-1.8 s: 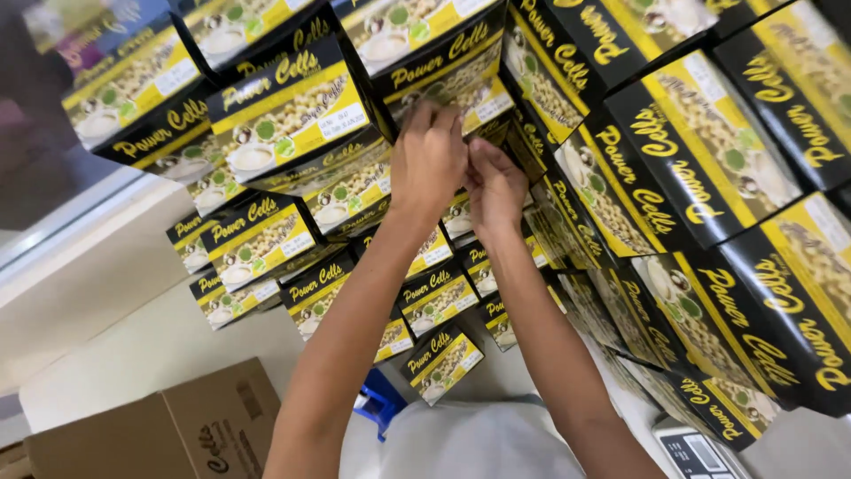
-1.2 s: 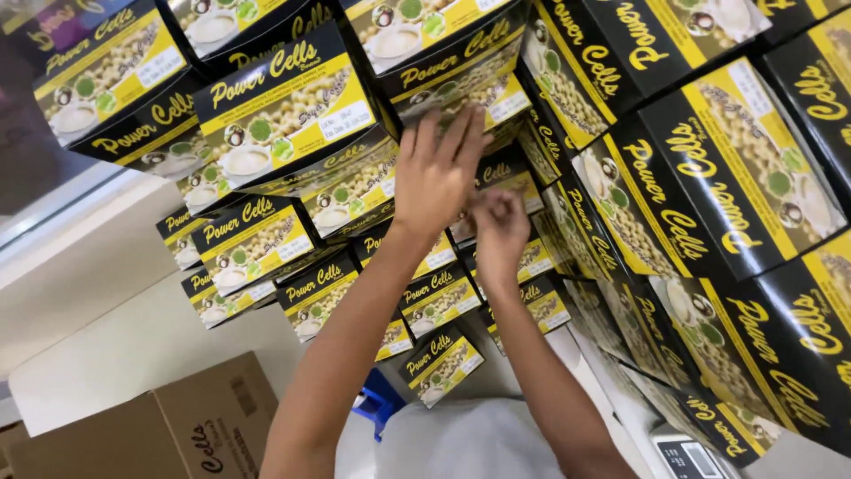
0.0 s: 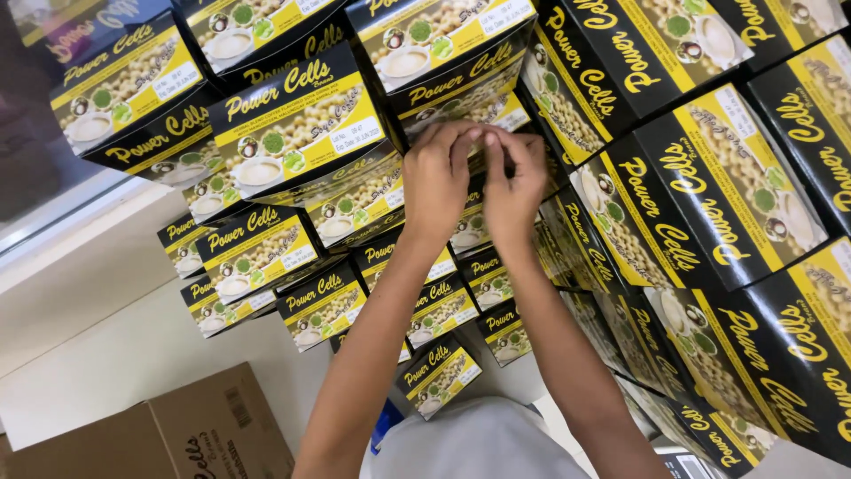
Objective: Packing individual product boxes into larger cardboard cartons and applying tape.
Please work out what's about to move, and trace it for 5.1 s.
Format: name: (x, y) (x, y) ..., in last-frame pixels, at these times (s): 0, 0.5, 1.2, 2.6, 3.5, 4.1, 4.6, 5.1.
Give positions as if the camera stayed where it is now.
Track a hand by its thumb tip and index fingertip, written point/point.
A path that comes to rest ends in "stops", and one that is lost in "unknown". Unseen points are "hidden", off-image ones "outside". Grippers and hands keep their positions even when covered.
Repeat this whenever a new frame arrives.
blue tape dispenser: (384, 423) (384, 423) (384, 423) (384, 423) (349, 415) (354, 408) (347, 414) (347, 414)
left hand: (470, 132)/(471, 126) (477, 142)/(472, 130) (471, 171)/(463, 143) (320, 457)/(315, 447) (379, 448)/(366, 437) (381, 445)/(369, 431) (366, 473)/(348, 449) (387, 465)/(388, 451)
right hand: (491, 139)/(491, 128) (491, 133)/(489, 127) (485, 123)/(497, 121) (386, 363)/(383, 349) (382, 449)/(384, 443) (387, 449)/(392, 442) (394, 465)/(394, 462) (403, 459)/(403, 447)

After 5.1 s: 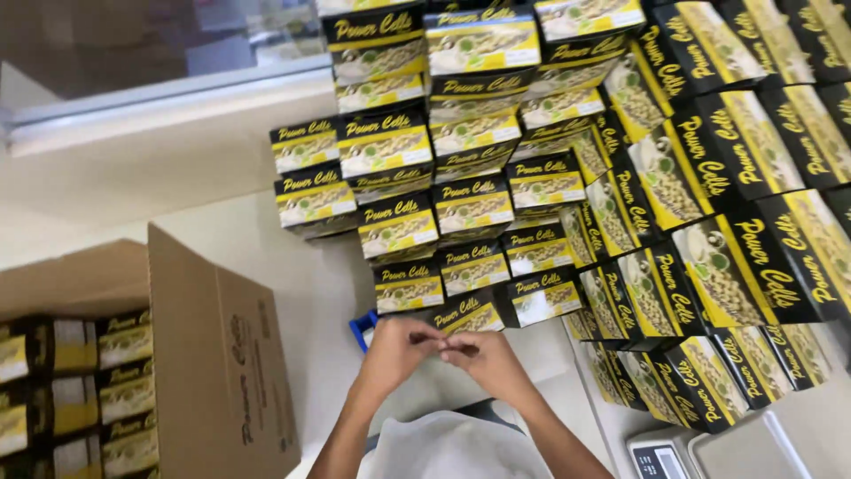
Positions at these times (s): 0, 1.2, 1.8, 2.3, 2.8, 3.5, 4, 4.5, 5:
blue tape dispenser: (364, 330) (364, 330) (364, 330) (368, 348) (368, 348) (369, 347) (375, 342) stops
left hand: (439, 342)/(440, 333) (482, 47)/(455, 16) (372, 151)/(364, 159) (386, 399)/(371, 381) (383, 390)/(377, 377) (381, 389)/(376, 375) (376, 397)/(367, 378) (430, 377)/(425, 370) (499, 336)/(493, 324)
right hand: (443, 353)/(441, 347) (477, 70)/(513, 82) (441, 272)/(446, 269) (380, 362)/(390, 360) (392, 386)/(394, 388) (391, 386)/(392, 381) (402, 391)/(402, 388) (431, 394)/(426, 381) (488, 354)/(488, 338)

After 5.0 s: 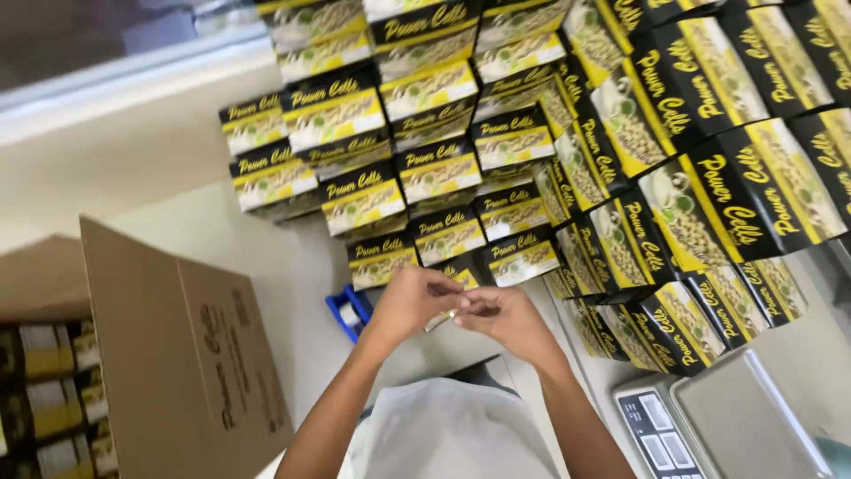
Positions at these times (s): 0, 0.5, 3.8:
left hand: (463, 302)/(458, 291) (547, 120)/(542, 113) unknown
right hand: (456, 321)/(456, 305) (531, 165)/(539, 141) (529, 373)/(529, 377)

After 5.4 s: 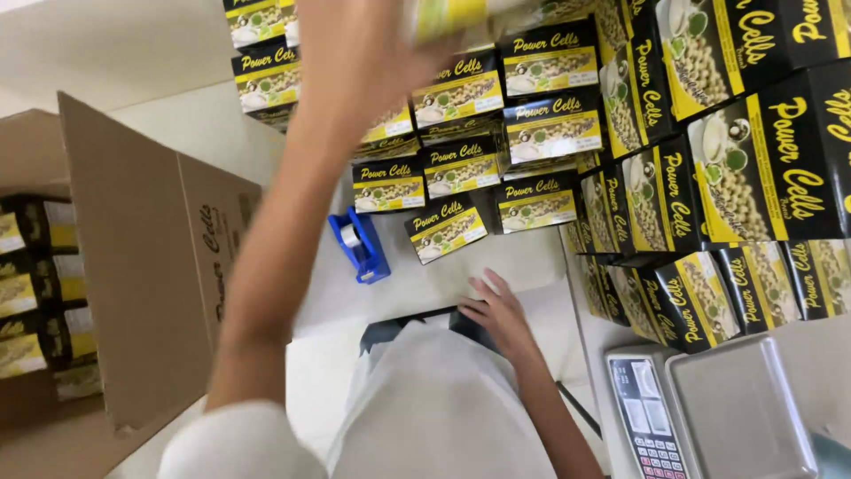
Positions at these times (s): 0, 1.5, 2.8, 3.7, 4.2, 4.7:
blue tape dispenser: (359, 246) (352, 255) (375, 260) stops
right hand: (487, 280)/(484, 274) (374, 280)/(378, 283) (391, 310)/(397, 308) outside outside outside

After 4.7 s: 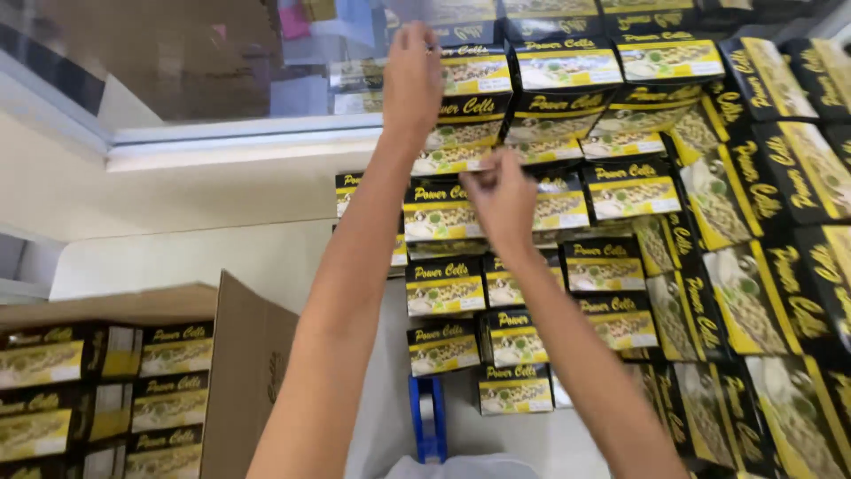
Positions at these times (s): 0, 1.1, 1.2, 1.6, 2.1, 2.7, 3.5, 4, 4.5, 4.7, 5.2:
blue tape dispenser: (427, 418) (429, 409) (429, 407) (431, 407) (429, 404) stops
left hand: (433, 56)/(424, 44) (428, 463)/(422, 445) (426, 462)/(421, 445) (427, 461)/(423, 441) (413, 465)/(414, 446) (537, 352)/(535, 342) (584, 72)/(568, 61) (562, 70)/(562, 44) (406, 436)/(403, 419) (427, 466)/(417, 431) (422, 454)/(422, 433)
right hand: (464, 178)/(486, 173) (436, 448)/(437, 450) (440, 458)/(441, 460) (435, 464)/(439, 459) outside/(446, 478) (530, 364)/(531, 343) (575, 89)/(609, 92) (556, 188)/(576, 176) (465, 460)/(461, 447) (442, 433)/(444, 429) (433, 466)/(434, 462)

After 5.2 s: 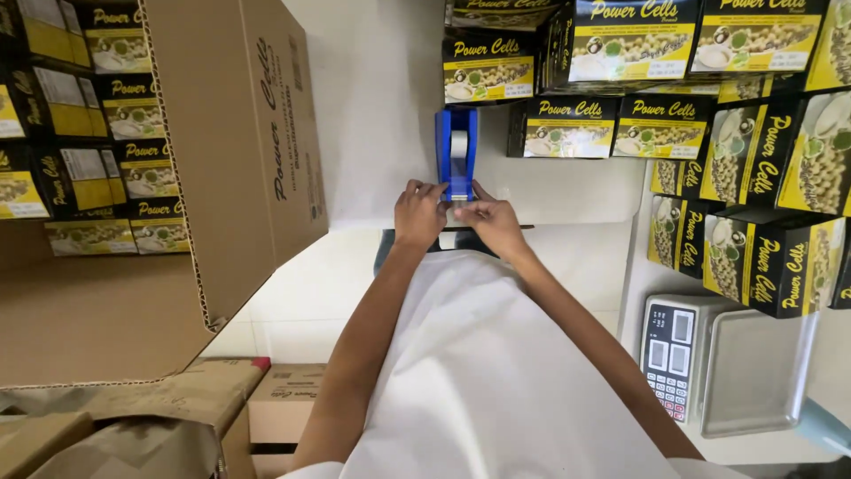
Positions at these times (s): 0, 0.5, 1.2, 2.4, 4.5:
left hand: (443, 205)/(445, 185) (436, 200)/(438, 183) (757, 23)/(745, 21) outside outside
right hand: (456, 215)/(456, 212) (469, 215)/(468, 214) (685, 80)/(678, 61) outside unknown

